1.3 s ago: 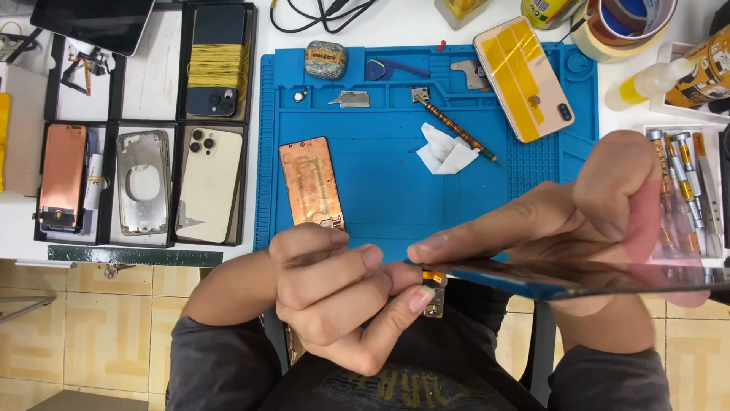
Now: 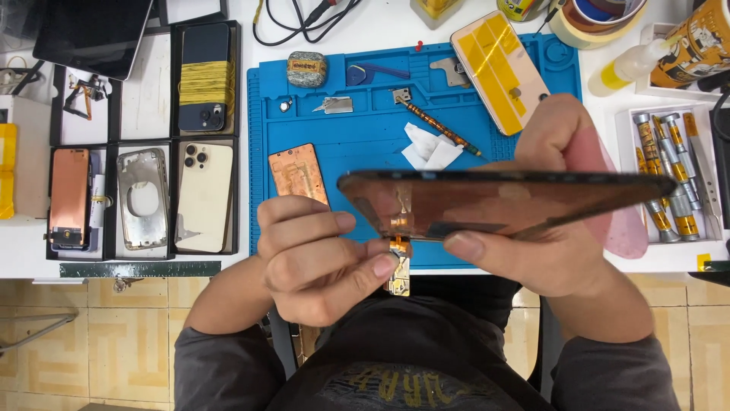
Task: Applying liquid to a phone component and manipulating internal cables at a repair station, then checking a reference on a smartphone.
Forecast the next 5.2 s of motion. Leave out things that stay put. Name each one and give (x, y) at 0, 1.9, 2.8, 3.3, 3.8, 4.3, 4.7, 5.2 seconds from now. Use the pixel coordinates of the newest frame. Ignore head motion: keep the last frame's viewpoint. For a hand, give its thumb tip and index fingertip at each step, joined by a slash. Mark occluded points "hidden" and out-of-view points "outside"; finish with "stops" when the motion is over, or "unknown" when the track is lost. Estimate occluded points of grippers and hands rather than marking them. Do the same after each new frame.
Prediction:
copper-backed phone screen with flex cable: (490, 203) (449, 73) (369, 52) (367, 52) (379, 63) (367, 51) (437, 56) (440, 89)
thin pink plastic pry card: (610, 200) (580, 115) outside outside outside (607, 134) (611, 140) hidden
small squeeze bottle with yellow band: (625, 69) (625, 69) (625, 69) (627, 74) (631, 28) (504, 117) (500, 138) (493, 150)
left hand: (390, 244)/(384, 270) (414, 207)/(372, 150) (402, 139)/(386, 92) (389, 141)/(380, 84) (384, 138)/(376, 101) (374, 140)/(328, 111) (399, 161)/(384, 146) (387, 152)/(380, 151)
right hand: (447, 232)/(523, 182) (449, 129)/(529, 119) (652, 59)/outside (647, 78)/outside (694, 5)/outside (492, 152)/(574, 131) (450, 198)/(568, 170) (460, 204)/(570, 190)

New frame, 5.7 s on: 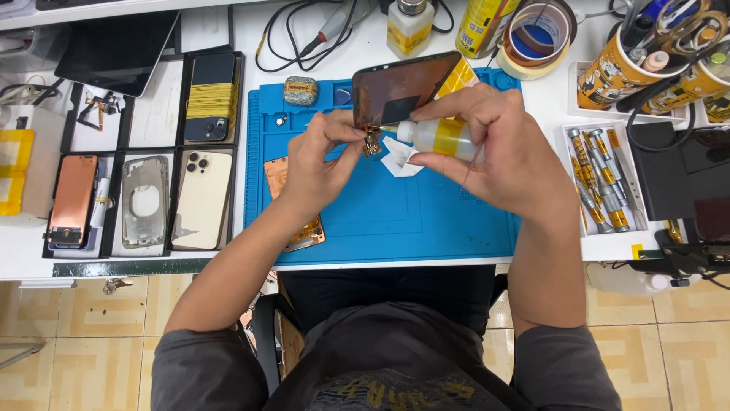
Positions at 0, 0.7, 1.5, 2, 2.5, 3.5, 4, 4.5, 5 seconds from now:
copper-backed phone screen with flex cable: (401, 90) (361, 43) (341, 52) (425, 100) (439, 145) (439, 142) (444, 141) (421, 124) (401, 131)
thin pink plastic pry card: hidden (570, 51) (555, 58) (432, 130) (390, 181) (389, 190) (385, 194) (371, 171) (375, 179)
small squeeze bottle with yellow band: (443, 138) (548, 77) (553, 87) (556, 93) stops
left hand: (364, 140)/(357, 136) (362, 110)/(334, 91) (335, 105)/(307, 91) (381, 147)/(374, 135) (367, 182)/(374, 190) (379, 194)/(373, 186) (379, 186)/(374, 178) (366, 183)/(355, 183) (361, 175)/(356, 153)
right hand: (416, 162)/(476, 137) (550, 81)/(580, 41) (581, 82)/(542, 54) (434, 119)/(437, 118) (400, 181)/(402, 186) (401, 185)/(389, 178) (392, 188)/(377, 171) (386, 165)/(381, 159) (388, 153)/(388, 157)

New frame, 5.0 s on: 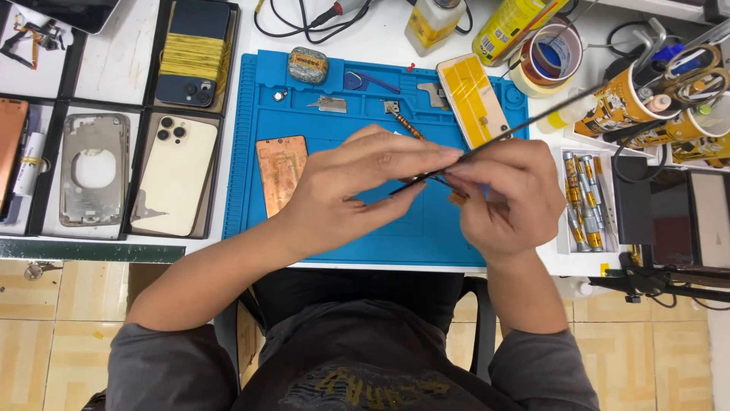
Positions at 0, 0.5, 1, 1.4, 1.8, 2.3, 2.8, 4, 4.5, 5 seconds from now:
copper-backed phone screen with flex cable: (490, 142) (519, 149) (501, 151) (484, 142) (492, 135) (505, 114) (490, 114) (542, 146) (553, 185) (563, 224)
thin pink plastic pry card: (442, 188) (442, 196) (436, 186) (430, 177) (426, 170) (472, 145) (522, 118) (549, 167) (552, 221) (581, 251)
left hand: (427, 182)/(447, 160) (416, 178)/(445, 170) (419, 180)/(442, 164) (419, 169)/(440, 149) (424, 168)/(444, 141) (425, 161)/(430, 104) (419, 132)/(426, 98) (438, 192)/(441, 198) (449, 204)/(452, 214) (451, 223)/(454, 233)
right hand: (459, 162)/(462, 166) (453, 183)/(454, 183) (438, 184)/(444, 182) (442, 172)/(439, 164) (442, 156)/(439, 158) (452, 147)/(460, 145) (516, 115)/(517, 116) (541, 152)/(547, 155) (535, 204)/(529, 192) (580, 256)/(568, 226)

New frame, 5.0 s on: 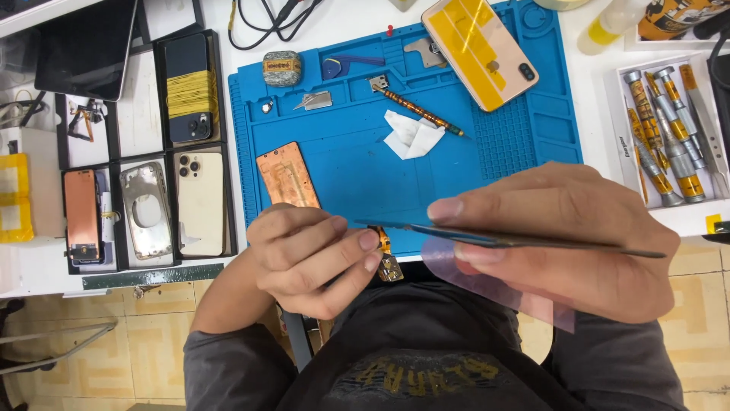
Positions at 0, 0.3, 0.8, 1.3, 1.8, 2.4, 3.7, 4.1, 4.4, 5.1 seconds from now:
copper-backed phone screen with flex cable: (496, 239) (505, 255) (480, 242) (482, 245) (495, 203) (496, 186) (498, 156) (454, 233) (443, 225) (407, 235)
thin pink plastic pry card: (496, 285) (524, 302) (550, 279) (560, 280) (538, 255) (460, 223) (537, 192) (575, 233) (610, 209) (537, 230)
left hand: (374, 246)/(373, 260) (368, 253)/(368, 278) (357, 262)/(355, 286) (354, 261)/(353, 285) (350, 243)/(354, 256) (372, 196)/(370, 205) (392, 203)/(379, 191) (363, 284)/(351, 297) (328, 295)/(328, 299) (301, 295)/(324, 303)
right hand: (501, 289)/(474, 254) (507, 286)/(460, 225) (543, 278)/(475, 210) (553, 278)/(496, 213) (520, 227)/(464, 190) (468, 235)/(466, 198) (550, 199)/(548, 174) (546, 210)/(529, 194) (611, 216)/(592, 154) (547, 223)/(474, 189)

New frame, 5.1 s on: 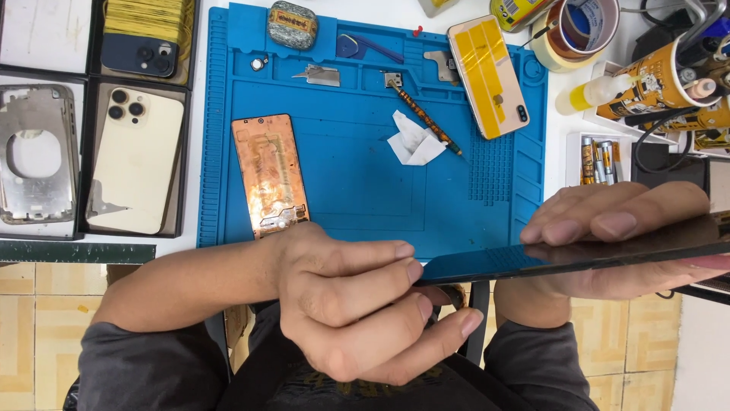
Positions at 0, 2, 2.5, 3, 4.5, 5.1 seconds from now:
copper-backed phone screen with flex cable: (576, 256) (591, 245) (576, 254) (574, 191) (508, 172) (496, 162)
thin pink plastic pry card: (701, 269) (625, 289) (590, 302) (572, 194) (511, 93) (481, 83)
left hand: (444, 310)/(473, 321) (467, 250)/(468, 260) (454, 259)/(459, 270) (472, 235)/(471, 217) (455, 192)/(452, 201) (459, 203)/(467, 187)
right hand: (719, 265)/(609, 218) (656, 285)/(622, 252) (591, 263)/(524, 227) (628, 209)/(615, 188) (556, 96)/(542, 100) (538, 91)/(520, 90)

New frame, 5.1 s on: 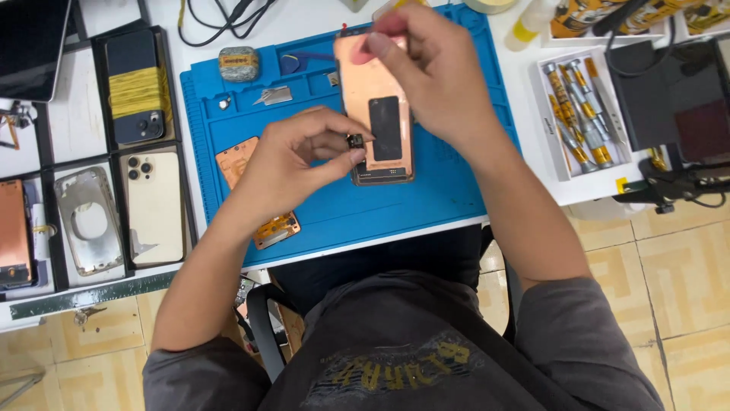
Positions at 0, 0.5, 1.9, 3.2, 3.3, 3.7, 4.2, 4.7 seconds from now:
copper-backed phone screen with flex cable: (376, 108) (314, 31) (276, 54) (339, 162) (328, 147) (307, 118) (320, 124) (318, 128)
thin pink plastic pry card: (374, 48) hidden (352, 113) stops
metal tweezers with orange tape: (605, 100) (605, 100) hidden (500, 126) (505, 144) (491, 209) (495, 215) (492, 218)
left hand: (362, 153)/(366, 138) (321, 96)/(318, 78) (284, 99)/(294, 80) (292, 178)/(323, 165) (287, 163)/(310, 158) (278, 167)/(293, 142) (280, 172)/(296, 148) (284, 169)/(300, 145)
right hand: (374, 36)/(368, 41) (373, 123)/(395, 125) (624, 131)/(618, 125) (386, 196)/(355, 180) (353, 209)/(330, 184) (377, 224)/(344, 194) (398, 222)/(361, 189) (389, 223)/(356, 193)

